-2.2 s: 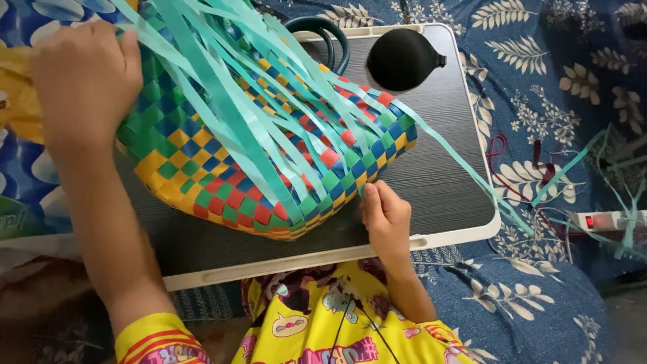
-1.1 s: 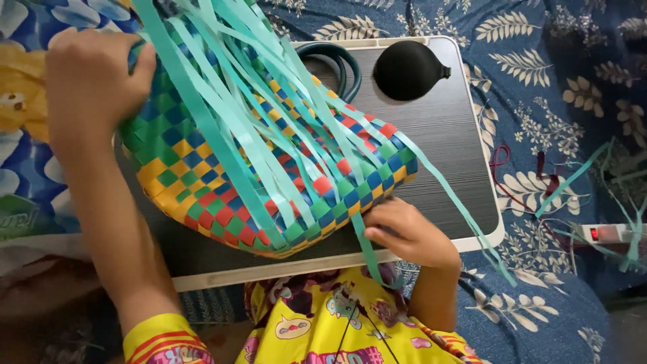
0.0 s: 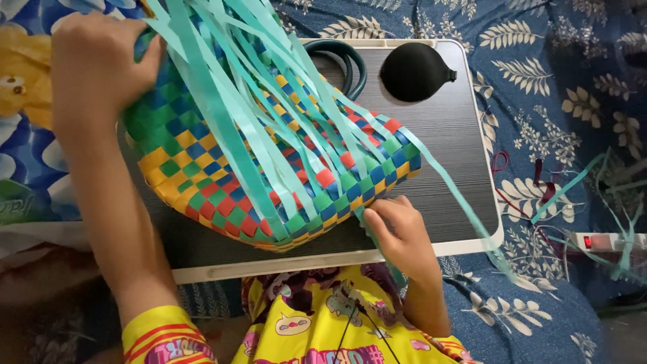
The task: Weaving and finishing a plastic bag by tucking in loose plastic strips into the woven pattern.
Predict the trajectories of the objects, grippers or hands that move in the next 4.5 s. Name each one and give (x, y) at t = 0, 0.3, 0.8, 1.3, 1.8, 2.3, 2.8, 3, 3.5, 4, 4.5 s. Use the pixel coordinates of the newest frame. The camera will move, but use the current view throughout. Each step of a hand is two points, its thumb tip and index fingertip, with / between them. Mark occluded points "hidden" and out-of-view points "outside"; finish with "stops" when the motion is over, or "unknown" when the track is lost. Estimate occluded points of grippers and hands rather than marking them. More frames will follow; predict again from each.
teal plastic strip: (374, 239) (376, 250) (364, 253) (363, 213) (373, 245) (373, 245) (373, 245) (373, 245) (371, 249) (369, 246) (348, 233)
right hand: (366, 212)/(369, 229) (359, 217)/(360, 233) (356, 218)/(358, 234) (364, 207)/(373, 219) (352, 221)/(384, 181) (347, 215)/(362, 166) (344, 227)/(361, 168) (343, 228)/(361, 174) (343, 234)/(366, 181) (345, 218)/(346, 208) (379, 194)/(384, 197)

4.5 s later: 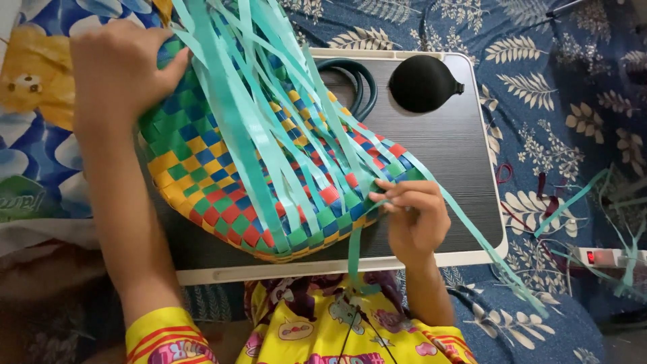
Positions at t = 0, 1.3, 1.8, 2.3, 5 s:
teal plastic strip: (357, 238) hidden (309, 99) hidden hidden
left hand: (191, 47)/(167, 29) (193, 45)/(159, 35) (191, 43)/(160, 31) (180, 52)/(154, 33) unknown

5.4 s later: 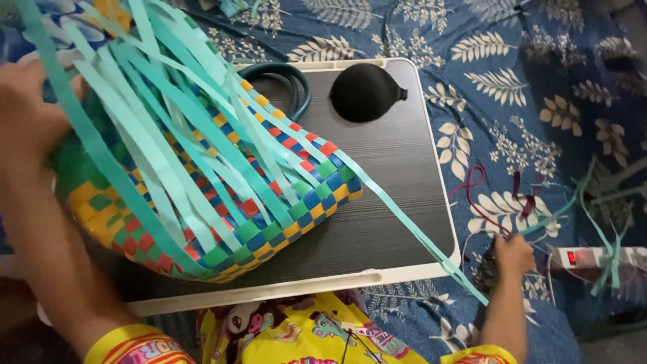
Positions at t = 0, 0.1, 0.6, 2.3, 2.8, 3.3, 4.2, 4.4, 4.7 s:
multicolored woven plastic bag: (197, 170) (197, 170) (206, 174) (153, 184) (153, 184) (153, 184) (153, 184) (153, 184) (167, 182)
teal plastic strip: (558, 214) (557, 214) (562, 163) (308, 322) (248, 357) (259, 331) (405, 308) (406, 291) (393, 309)
left hand: (81, 80)/(63, 75) (78, 77)/(61, 74) (74, 87)/(60, 65) (226, 242)/(251, 235) (210, 355)/(241, 311) outside/(282, 330) (36, 218)/(54, 188) unknown
right hand: (499, 236)/(512, 243) (499, 234)/(516, 246) (546, 189)/(551, 181) unknown

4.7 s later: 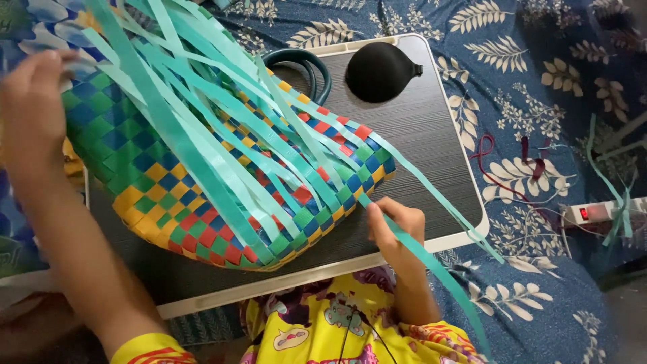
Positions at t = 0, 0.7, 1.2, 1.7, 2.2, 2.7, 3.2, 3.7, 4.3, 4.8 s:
multicolored woven plastic bag: (224, 162) (232, 156) (233, 153) stops
teal plastic strip: (435, 266) (442, 265) (439, 210) (467, 220) (468, 220) (494, 225) (467, 248) (454, 229) (484, 240) (473, 223)
left hand: (50, 57)/(75, 54) (103, 75)/(96, 68) (107, 75)/(99, 71) (123, 106)/(85, 100) (135, 114)/(105, 77) (140, 109)/(99, 70) (144, 109)/(103, 66) stops
right hand: (371, 204)/(371, 228) (366, 188)/(361, 214) (383, 192)/(386, 203) (385, 185)/(384, 199) (368, 183)/(373, 198) (368, 181)/(370, 195) (375, 175)/(369, 188) (376, 195)/(388, 168) (379, 197)/(374, 192) (378, 175)/(372, 190)

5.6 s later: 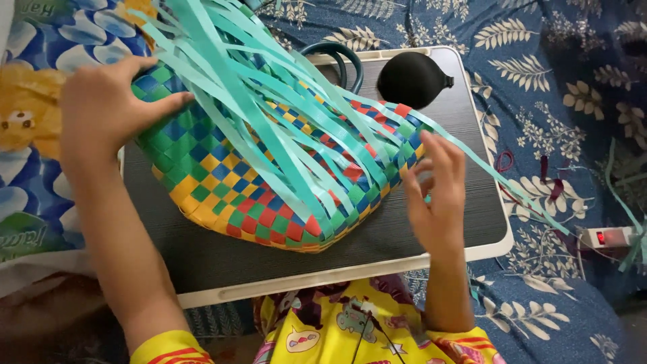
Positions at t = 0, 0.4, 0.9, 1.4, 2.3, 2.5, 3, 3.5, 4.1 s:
teal plastic strip: (428, 197) (421, 202) (429, 78) (395, 73) (331, 65) (331, 65) (443, 59) (359, 55) (313, 81)
right hand: (407, 171)/(417, 142) (405, 160)/(410, 157) outside unknown

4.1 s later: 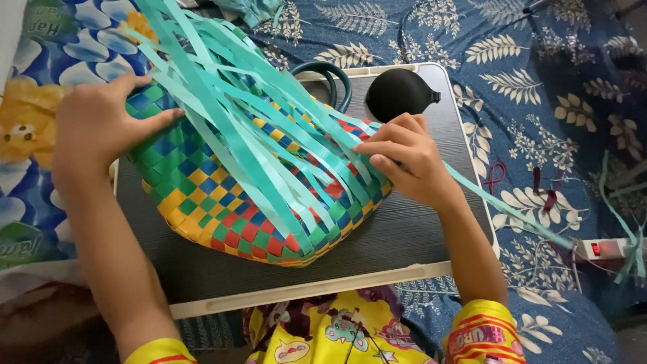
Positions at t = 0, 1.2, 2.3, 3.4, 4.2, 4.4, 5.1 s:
multicolored woven plastic bag: (265, 167) (259, 173) (252, 168) (261, 166) stops
left hand: (179, 116)/(146, 82) (245, 199)/(292, 154) (287, 138)/(305, 115) (279, 137)/(277, 142) (278, 131)/(274, 141) (272, 137)/(270, 147) (256, 140)/(256, 157)
right hand: (372, 159)/(355, 149) (416, 122)/(405, 144) (302, 182)/(293, 108) (289, 178)/(302, 118) (297, 171)/(280, 108) (296, 171)/(277, 116) (292, 186)/(274, 131)

